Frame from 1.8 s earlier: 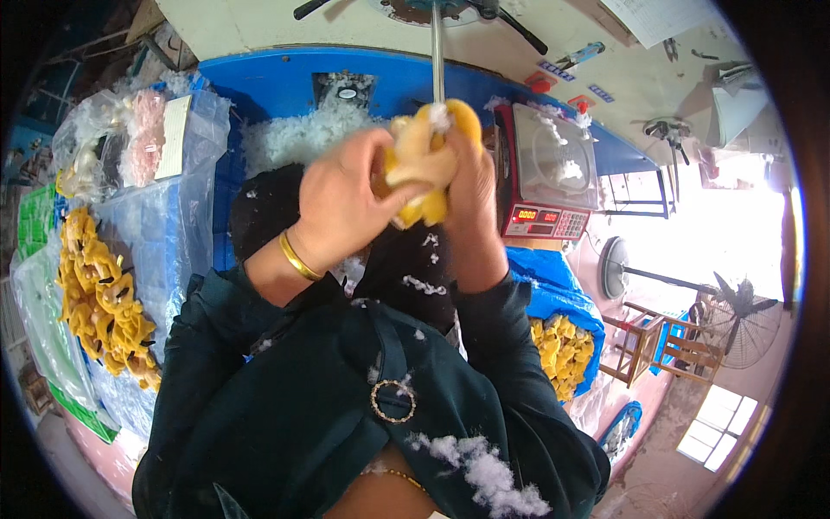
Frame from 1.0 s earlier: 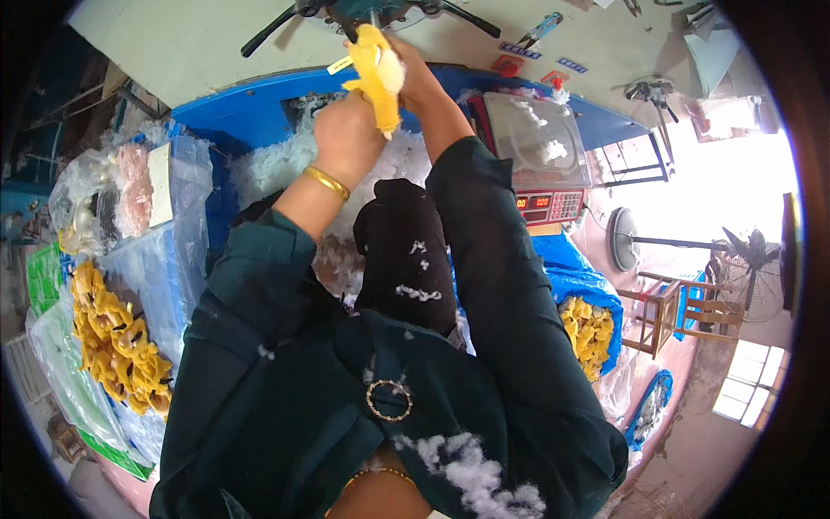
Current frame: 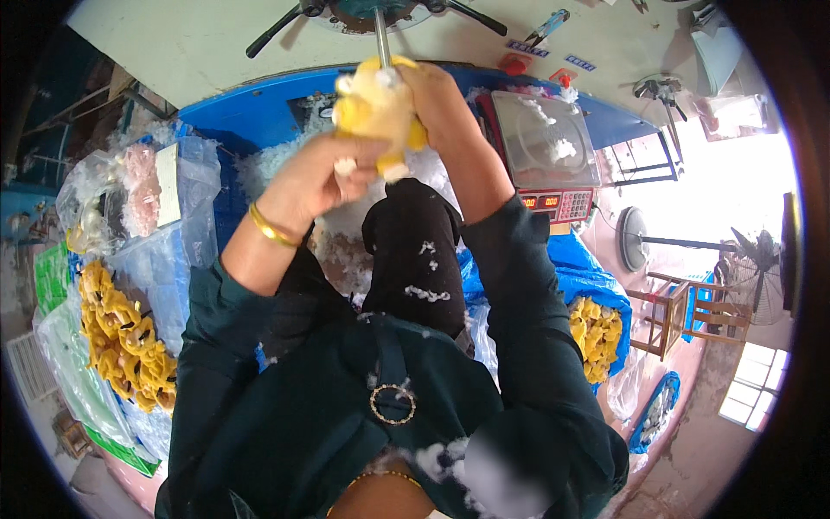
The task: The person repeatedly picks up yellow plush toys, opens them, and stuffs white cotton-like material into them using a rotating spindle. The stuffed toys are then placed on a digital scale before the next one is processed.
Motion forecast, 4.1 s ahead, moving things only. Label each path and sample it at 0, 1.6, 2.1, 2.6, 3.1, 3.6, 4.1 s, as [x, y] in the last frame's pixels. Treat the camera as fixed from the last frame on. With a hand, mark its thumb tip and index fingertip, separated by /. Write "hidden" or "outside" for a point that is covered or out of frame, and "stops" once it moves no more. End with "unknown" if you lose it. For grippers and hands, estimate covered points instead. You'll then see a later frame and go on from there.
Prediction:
yellow plush toy: [377, 114] [393, 113] [389, 140] [540, 155] [541, 153] [547, 189] hidden
left hand: [387, 135]/[388, 130] [372, 85]/[406, 79] [389, 106]/[408, 105] [342, 171]/[368, 189] [319, 208]/[337, 216] [282, 239]/[292, 242] [137, 326]/[133, 338]
right hand: [392, 61]/[380, 67] [371, 80]/[369, 78] [374, 113]/[387, 96] [575, 154]/[572, 160] [571, 193]/[594, 179] [538, 202]/[540, 189] [571, 256]/[575, 253]

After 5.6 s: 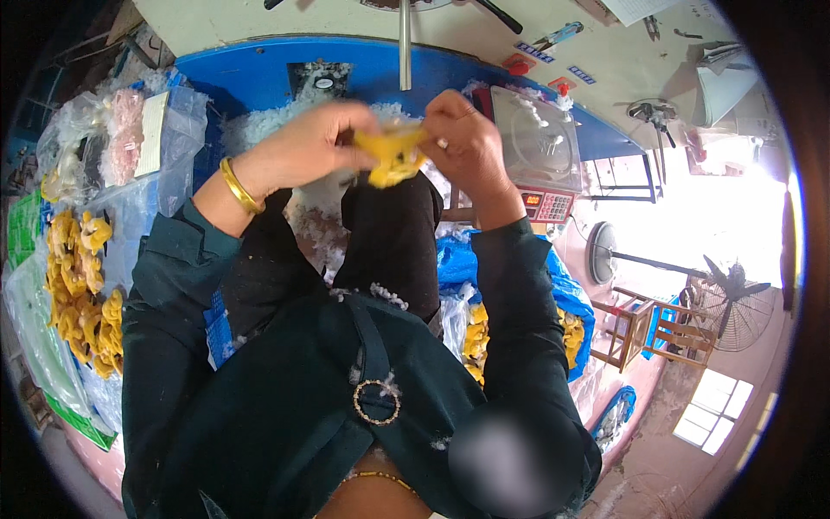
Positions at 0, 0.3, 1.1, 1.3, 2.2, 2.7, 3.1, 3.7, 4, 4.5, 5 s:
yellow plush toy: [392, 153] [416, 101] [386, 87] [391, 103] [404, 101] [396, 89] [395, 96] [394, 115] [393, 87] [396, 56] [396, 65]
left hand: [370, 165]/[376, 148] [373, 84]/[383, 70] [414, 24]/[391, 31] [415, 42]/[391, 46] [420, 79]/[381, 85] [417, 99]/[371, 101] [394, 118]/[375, 94] [389, 141]/[349, 129] [408, 101]/[406, 112] [395, 95]/[388, 86] [413, 96]/[414, 97]
right hand: [422, 141]/[427, 137] [444, 101]/[455, 98] [409, 86]/[408, 86] [392, 94]/[416, 102] [384, 120]/[407, 123] [435, 55]/[418, 65] [433, 42]/[416, 63] [411, 93]/[396, 82] [409, 59]/[392, 54] [377, 51]/[378, 28] [399, 32]/[388, 32]

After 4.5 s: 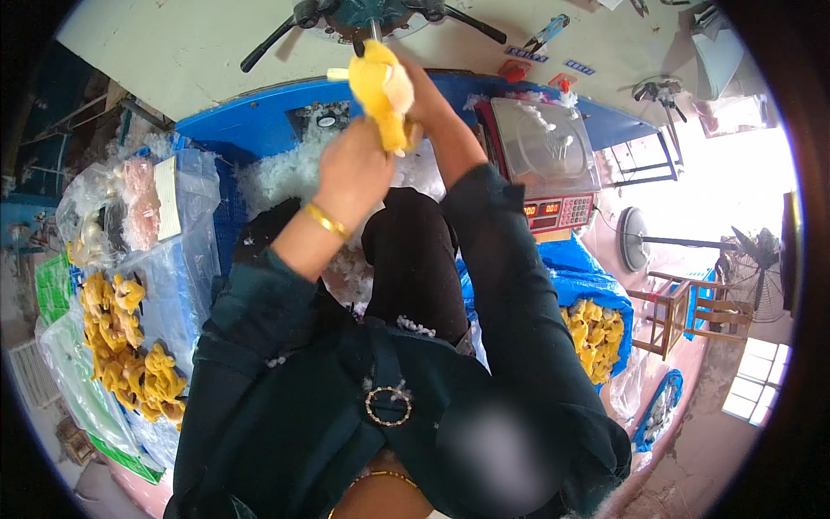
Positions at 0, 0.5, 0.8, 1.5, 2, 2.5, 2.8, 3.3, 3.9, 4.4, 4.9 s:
yellow plush toy: [383, 93] [384, 104] [381, 109] [377, 126] [383, 143] [376, 150] [397, 144] [386, 161] [498, 223] hidden hidden
yellow plush toy: [127, 293] [127, 293] [127, 293] [127, 293] [127, 293] [127, 293] [127, 293] [127, 293] [127, 293] [137, 292] [318, 276]
clump of white stuffing: hidden hidden hidden hidden hidden hidden hidden [404, 95] [305, 187] hidden hidden
left hand: [389, 135]/[381, 126] [403, 139]/[406, 136] [409, 136]/[412, 135] [365, 136]/[369, 126] [378, 154]/[385, 143] [368, 129]/[395, 130] [389, 116]/[411, 117] [374, 133]/[412, 132] [292, 206]/[296, 173] [159, 282]/[151, 287] [318, 262]/[309, 248]
right hand: [363, 92]/[359, 66] [382, 65]/[372, 66] [389, 70]/[377, 76] [414, 87]/[395, 86] [412, 95]/[394, 97] [379, 122]/[370, 101] [376, 127]/[364, 106] [399, 130]/[393, 117] [511, 191]/[509, 175] [536, 240]/[538, 234] [343, 262]/[348, 245]

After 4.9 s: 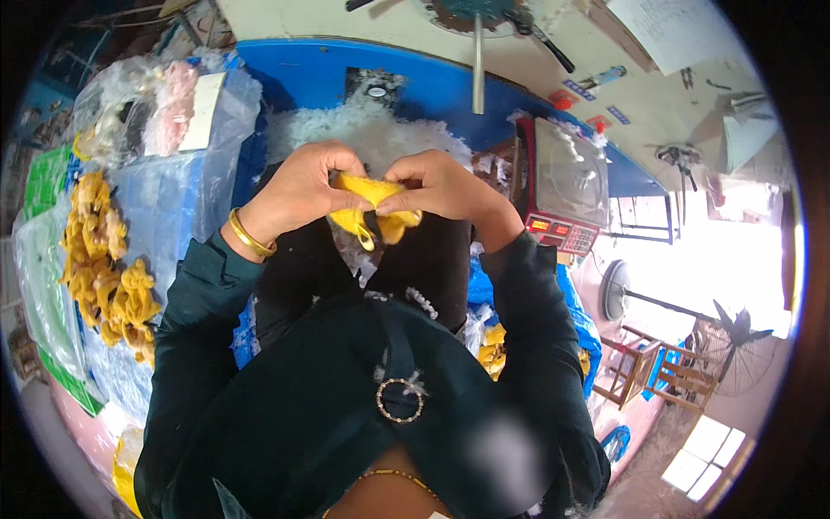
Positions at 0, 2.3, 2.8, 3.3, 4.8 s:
yellow plush toy: [373, 210] [476, 101] [473, 110] [466, 109] [463, 94]
left hand: [362, 205]/[357, 188] [479, 94]/[448, 94] [485, 97]/[444, 102] [477, 131]/[428, 115] [458, 135]/[441, 137]
right hand: [388, 211]/[394, 198] [482, 109]/[493, 87] [439, 120]/[469, 128] [483, 89]/[470, 92] [461, 75]/[449, 65]

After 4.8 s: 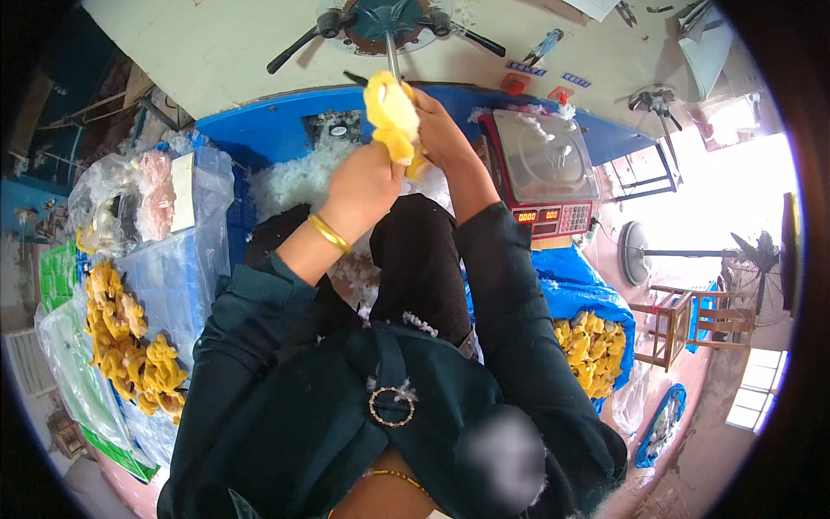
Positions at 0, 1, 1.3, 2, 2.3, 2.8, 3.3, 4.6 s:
yellow plush toy: [393, 119] [391, 134] [386, 102] [395, 140] [396, 132] [394, 141] [386, 159] hidden
left hand: [407, 158]/[394, 164] [402, 161]/[403, 160] [396, 116]/[391, 126] [400, 139]/[409, 134] [402, 115]/[416, 119] [404, 124]/[412, 136] [398, 138]/[412, 156] [107, 275]/[90, 282]
right hand: [396, 98]/[383, 91] [404, 91]/[391, 96] [396, 66]/[383, 68] [398, 98]/[386, 96] [388, 90]/[373, 91] [403, 87]/[382, 96] [404, 100]/[380, 109] [562, 289]/[563, 289]

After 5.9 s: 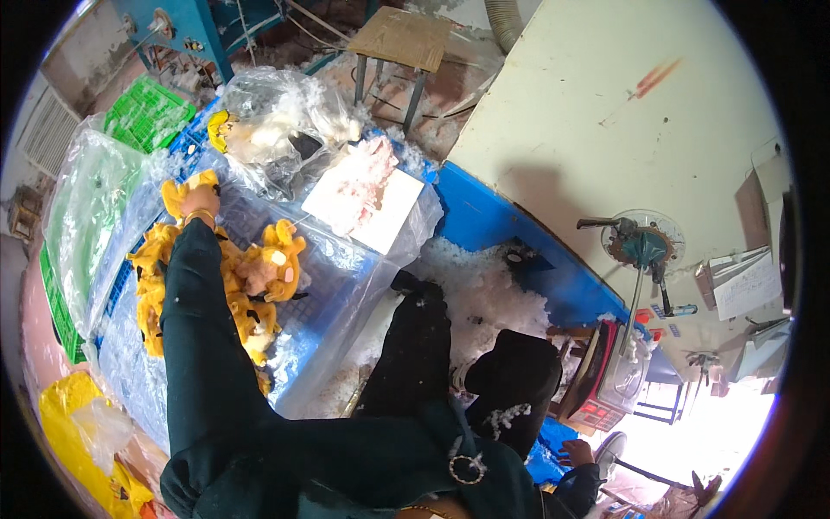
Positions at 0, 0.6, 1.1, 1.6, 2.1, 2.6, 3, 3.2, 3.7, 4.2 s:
yellow plush toy: [189, 193] [178, 181] [195, 186] [459, 323] [542, 384] [548, 431] [556, 384] [574, 368] [602, 343] [592, 338]
left hand: [213, 192]/[204, 193] [196, 186]/[181, 160] [195, 185]/[185, 183] [450, 298]/[440, 289] [548, 369]/[544, 363] [561, 404]/[558, 398] [555, 391]/[558, 380] [570, 369]/[576, 358] [596, 320]/[610, 316] [612, 323]/[598, 322]
right hand: [565, 438]/[561, 442] [572, 413]/[571, 416] [563, 437]/[563, 440] [480, 345]/[486, 323] [543, 385]/[551, 363] [565, 412]/[561, 405] [570, 382]/[576, 375] [586, 366]/[591, 362] [606, 351]/[611, 350] [586, 354]/[590, 353]

